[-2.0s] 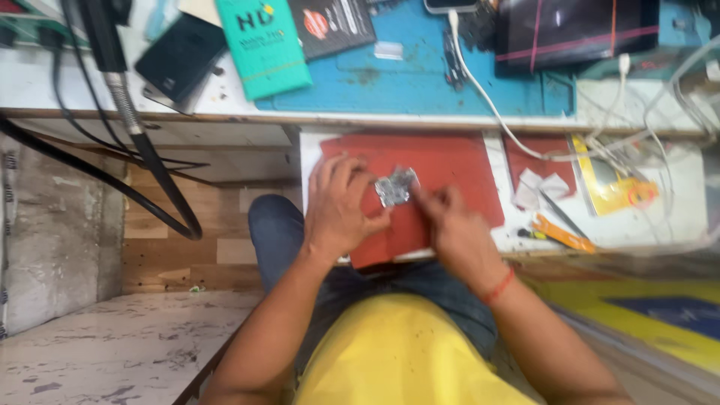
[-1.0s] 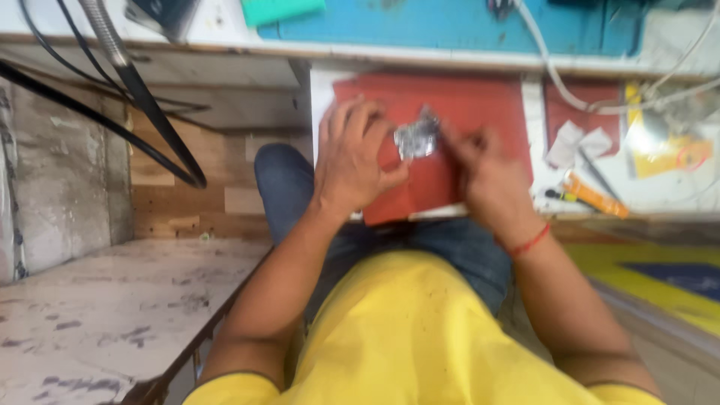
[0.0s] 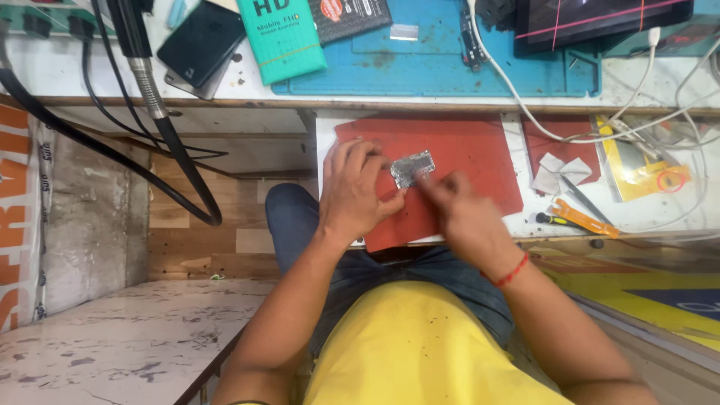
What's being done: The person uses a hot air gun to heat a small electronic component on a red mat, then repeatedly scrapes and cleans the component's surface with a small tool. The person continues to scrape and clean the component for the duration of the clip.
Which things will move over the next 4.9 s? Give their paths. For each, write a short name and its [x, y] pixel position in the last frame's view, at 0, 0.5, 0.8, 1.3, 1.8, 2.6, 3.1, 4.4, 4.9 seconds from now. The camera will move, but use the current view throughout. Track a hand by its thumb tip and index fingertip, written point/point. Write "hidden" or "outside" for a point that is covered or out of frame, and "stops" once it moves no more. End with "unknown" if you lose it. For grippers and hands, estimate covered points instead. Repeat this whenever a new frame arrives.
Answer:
small cleaning brush: [414, 178] [416, 180] [404, 185] [405, 185] [411, 180] [427, 149] [426, 152] [402, 180] [403, 183]

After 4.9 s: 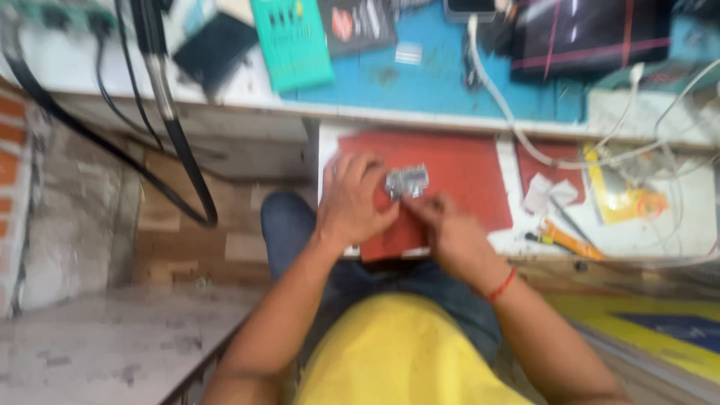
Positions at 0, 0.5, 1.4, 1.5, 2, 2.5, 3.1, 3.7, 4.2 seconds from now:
small cleaning brush: [402, 195] [402, 187] [417, 170] [409, 179] [409, 181] [407, 183] [402, 194] [413, 168] [397, 172]

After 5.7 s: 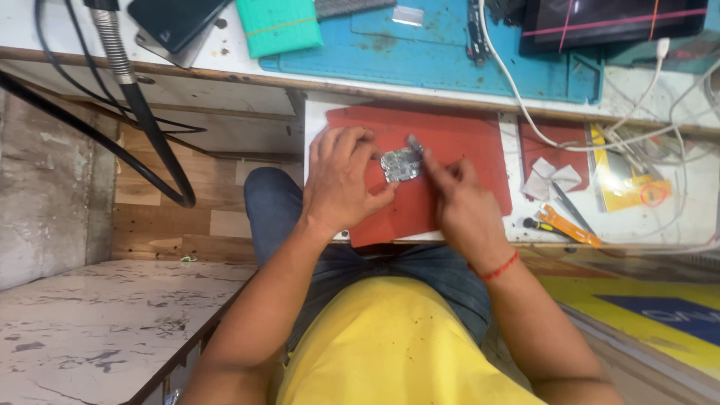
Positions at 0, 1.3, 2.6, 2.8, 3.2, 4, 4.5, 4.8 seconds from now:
small cleaning brush: [419, 149] [412, 146] [412, 148] [418, 144] [407, 158] [415, 158] [419, 145] [422, 141]

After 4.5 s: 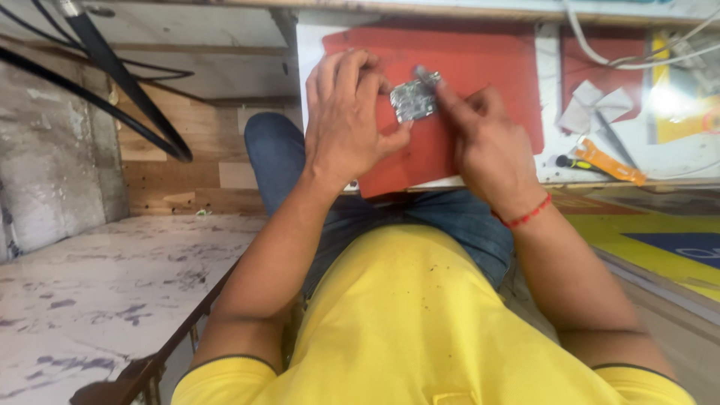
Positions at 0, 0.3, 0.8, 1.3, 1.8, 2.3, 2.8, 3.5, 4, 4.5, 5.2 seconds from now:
small cleaning brush: [429, 80] [432, 75] [430, 81] [426, 91] [429, 99] [418, 109] [423, 113] [423, 92] [430, 98] stops
left hand: [404, 129]/[383, 92] [402, 132]/[382, 95] [401, 133]/[381, 96] [400, 136]/[381, 97] [401, 137]/[380, 99] [399, 135]/[380, 98] [397, 138]/[378, 100] [399, 144]/[377, 106] [398, 147]/[379, 110] stops
right hand: [461, 134]/[435, 95] [460, 138]/[434, 103] [459, 144]/[433, 105] [456, 151]/[428, 114] [460, 153]/[430, 117] [451, 151]/[420, 111] [450, 150]/[420, 115] [456, 146]/[436, 104] [466, 157]/[442, 110] [462, 154]/[441, 113] [463, 149]/[442, 106]

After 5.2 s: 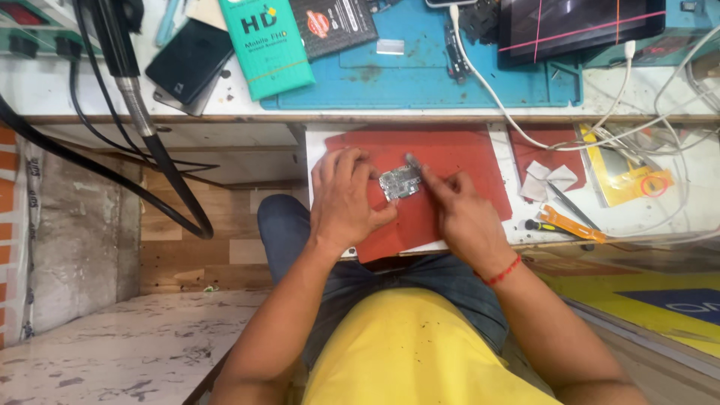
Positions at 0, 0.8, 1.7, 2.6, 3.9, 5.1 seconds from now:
small cleaning brush: [415, 164] [414, 182] [415, 159] [410, 174] [415, 176] [416, 166]

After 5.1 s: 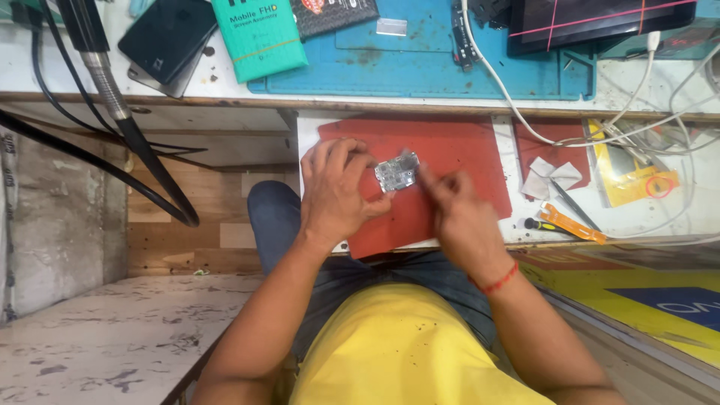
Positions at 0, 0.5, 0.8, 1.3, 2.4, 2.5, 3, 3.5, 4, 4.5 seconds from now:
small cleaning brush: [414, 163] [412, 156] [410, 154] [403, 159] [399, 184] [407, 169] [395, 158] [409, 154] [412, 156] [396, 162]
right hand: [440, 206]/[420, 174] [441, 204]/[419, 169] [438, 202]/[420, 169] [433, 202]/[412, 169] [433, 213]/[404, 181] [439, 208]/[413, 176] [430, 198]/[406, 167] [442, 199]/[418, 165] [446, 202]/[423, 167] [435, 210]/[410, 172]

